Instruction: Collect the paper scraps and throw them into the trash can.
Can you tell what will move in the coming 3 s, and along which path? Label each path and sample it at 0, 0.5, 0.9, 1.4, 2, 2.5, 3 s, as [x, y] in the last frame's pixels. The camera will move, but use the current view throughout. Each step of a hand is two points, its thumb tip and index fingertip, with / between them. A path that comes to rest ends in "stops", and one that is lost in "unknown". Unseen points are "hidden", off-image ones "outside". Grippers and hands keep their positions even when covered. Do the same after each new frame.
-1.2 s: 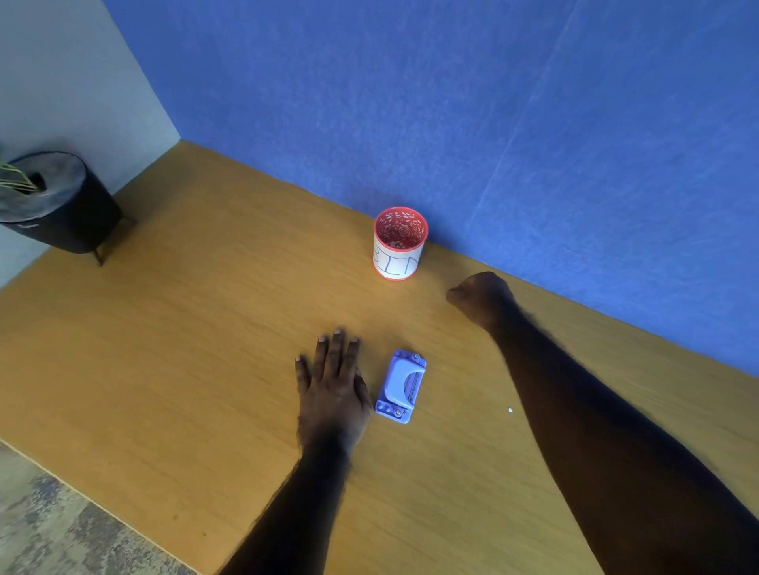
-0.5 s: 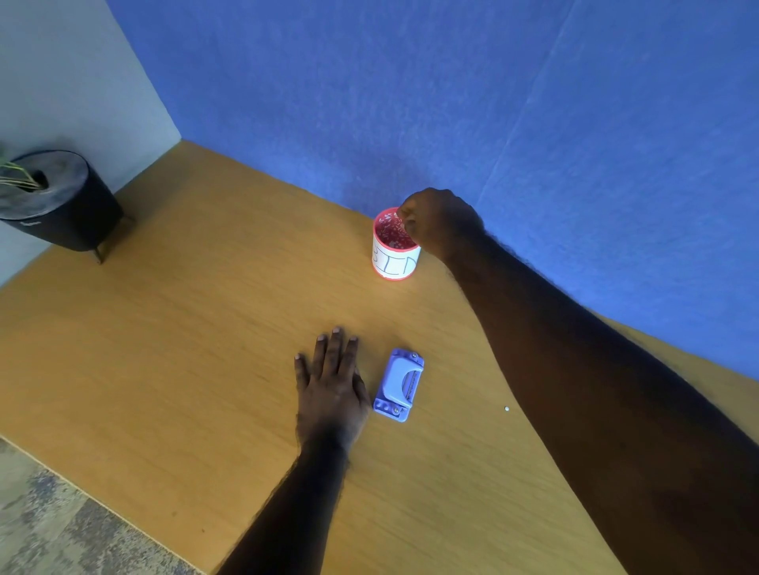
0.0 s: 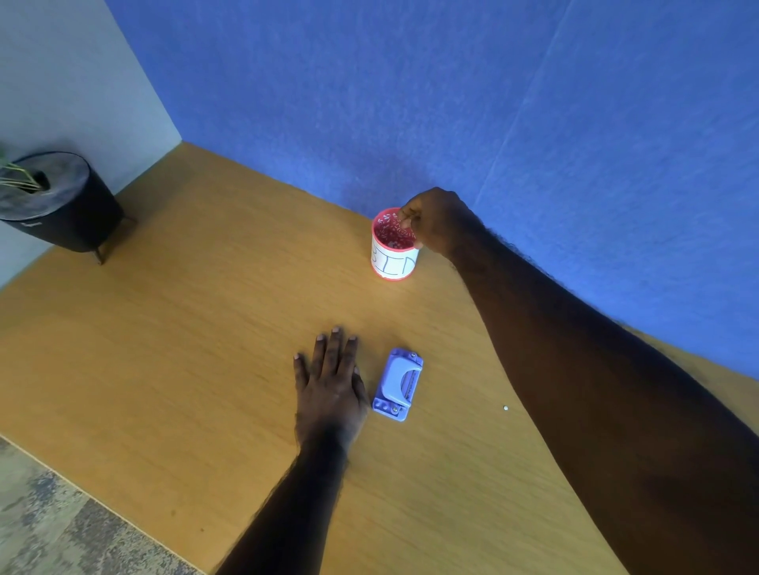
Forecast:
tiny white paper scrap: [505, 408] [505, 408] [505, 408] hidden hidden hidden [404, 225]
right hand: [408, 222]/[406, 215] [497, 314]/[499, 321] [513, 415]/[515, 405] [516, 406]/[524, 398] [508, 412]/[519, 414] [538, 339]/[537, 351] [410, 223]/[412, 223]

